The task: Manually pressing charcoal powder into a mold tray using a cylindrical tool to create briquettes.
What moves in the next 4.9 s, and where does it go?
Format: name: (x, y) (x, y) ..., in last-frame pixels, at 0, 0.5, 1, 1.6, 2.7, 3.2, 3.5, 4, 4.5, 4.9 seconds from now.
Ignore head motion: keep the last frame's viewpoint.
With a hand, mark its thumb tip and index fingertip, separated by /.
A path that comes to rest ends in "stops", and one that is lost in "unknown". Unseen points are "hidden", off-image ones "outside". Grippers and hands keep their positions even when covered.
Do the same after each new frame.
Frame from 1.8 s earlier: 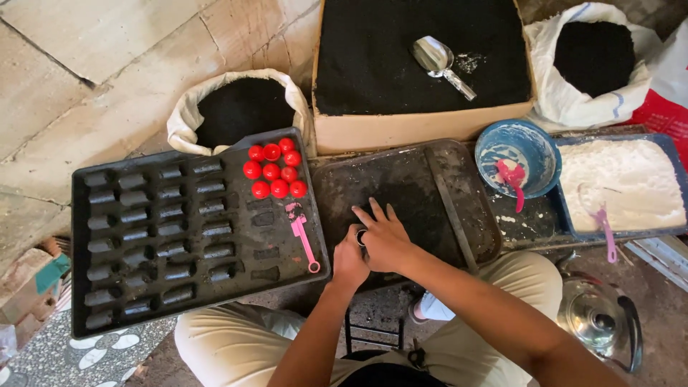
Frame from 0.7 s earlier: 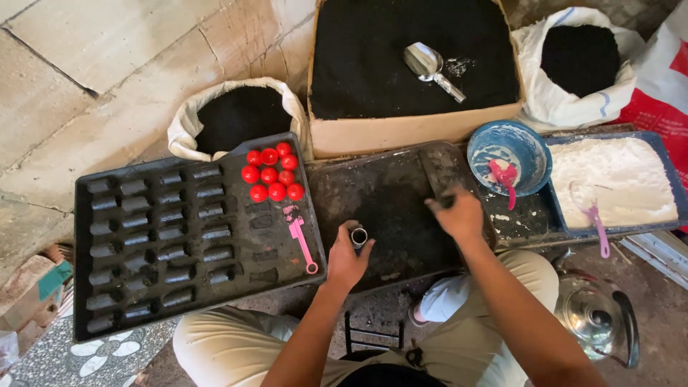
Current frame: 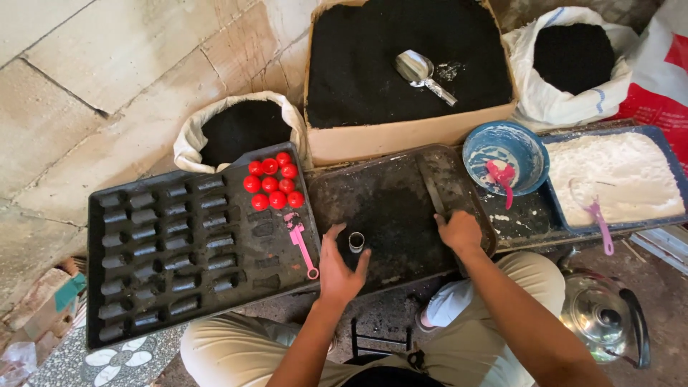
grey metal tamping rod: (443, 213) (446, 219) (444, 163) (421, 172) (388, 201) (370, 224) (363, 225) (363, 217) stops
left hand: (366, 250)/(343, 225) (377, 245)/(353, 221) (367, 241)/(353, 227) (365, 242)/(356, 232) (365, 242)/(355, 232) (367, 235)/(364, 233) (366, 238)/(359, 249) (369, 238)/(359, 250) (369, 238)/(355, 252) (369, 238)/(360, 249)
right hand: (438, 216)/(450, 231) (439, 202)/(435, 195) (433, 163)/(436, 160) (413, 167)/(422, 193) (355, 198)/(376, 227) (341, 218)/(361, 244) (336, 217)/(358, 243) (337, 212)/(357, 240) stops

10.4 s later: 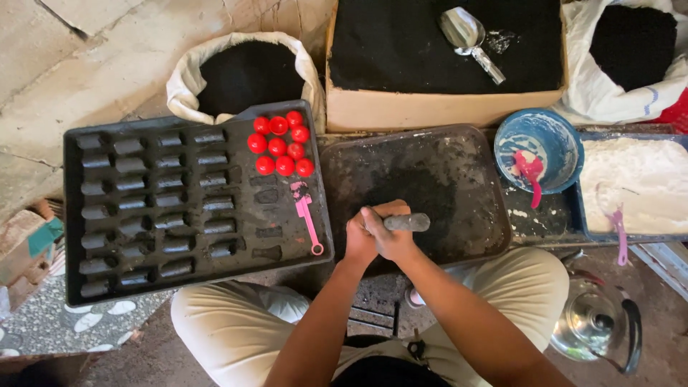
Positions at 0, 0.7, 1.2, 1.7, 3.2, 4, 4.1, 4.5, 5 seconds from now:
grey metal tamping rod: (396, 223) (398, 217) (393, 226) (403, 223) (397, 220) (403, 213) stops
left hand: (381, 217)/(368, 237) (380, 221)/(373, 229) (378, 218)/(377, 210) (383, 220)/(380, 228) stops

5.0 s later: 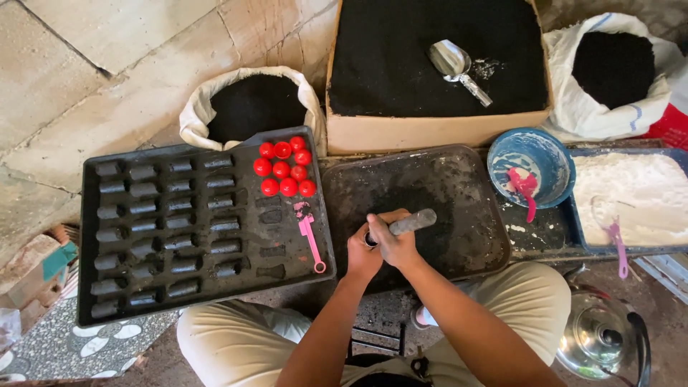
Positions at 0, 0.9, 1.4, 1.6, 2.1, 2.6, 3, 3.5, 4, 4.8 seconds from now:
right hand: (370, 214)/(388, 244) (370, 216)/(384, 246) (374, 215)/(390, 248) (373, 216)/(395, 246) (370, 219)/(388, 250) (368, 224)/(385, 255) (373, 222)/(391, 254) (371, 217)/(386, 249) (365, 218)/(382, 237) (383, 189)/(401, 234)

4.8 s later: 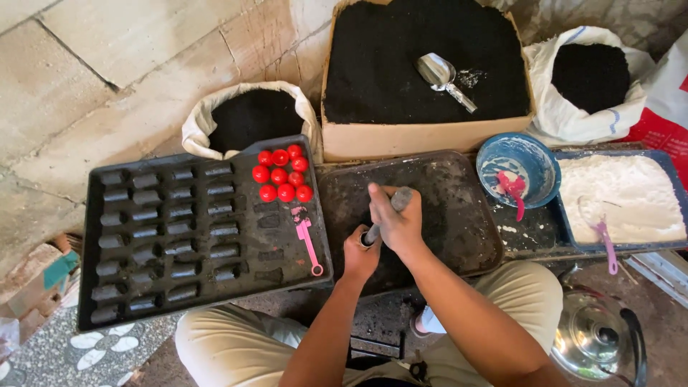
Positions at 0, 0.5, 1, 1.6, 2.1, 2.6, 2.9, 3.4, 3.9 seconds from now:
grey metal tamping rod: (387, 215) (382, 220) (380, 217) (390, 221) (389, 223) (380, 227) (386, 217) (388, 216) (379, 220)
right hand: (372, 183)/(391, 226) (358, 194)/(380, 237) (357, 196)/(378, 233) (371, 196)/(392, 236) (369, 199)/(398, 234) (359, 207)/(379, 243) (368, 193)/(385, 229) (371, 189)/(388, 229) (357, 198)/(373, 236)

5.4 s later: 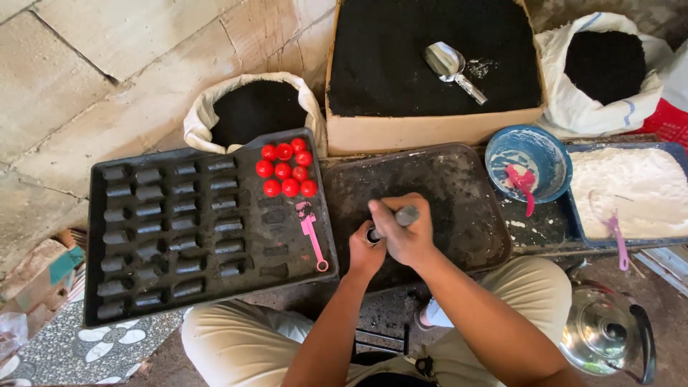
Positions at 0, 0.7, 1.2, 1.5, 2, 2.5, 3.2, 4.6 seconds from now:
grey metal tamping rod: (394, 223) (398, 218) (403, 223) (401, 219) (395, 217) (405, 213) (395, 220) (399, 226)
right hand: (372, 199)/(394, 237) (376, 197)/(406, 231) (381, 201)/(413, 238) (378, 197)/(407, 237) (373, 199)/(395, 232) (385, 190)/(422, 225) (372, 200)/(392, 236) (376, 206)/(403, 239)

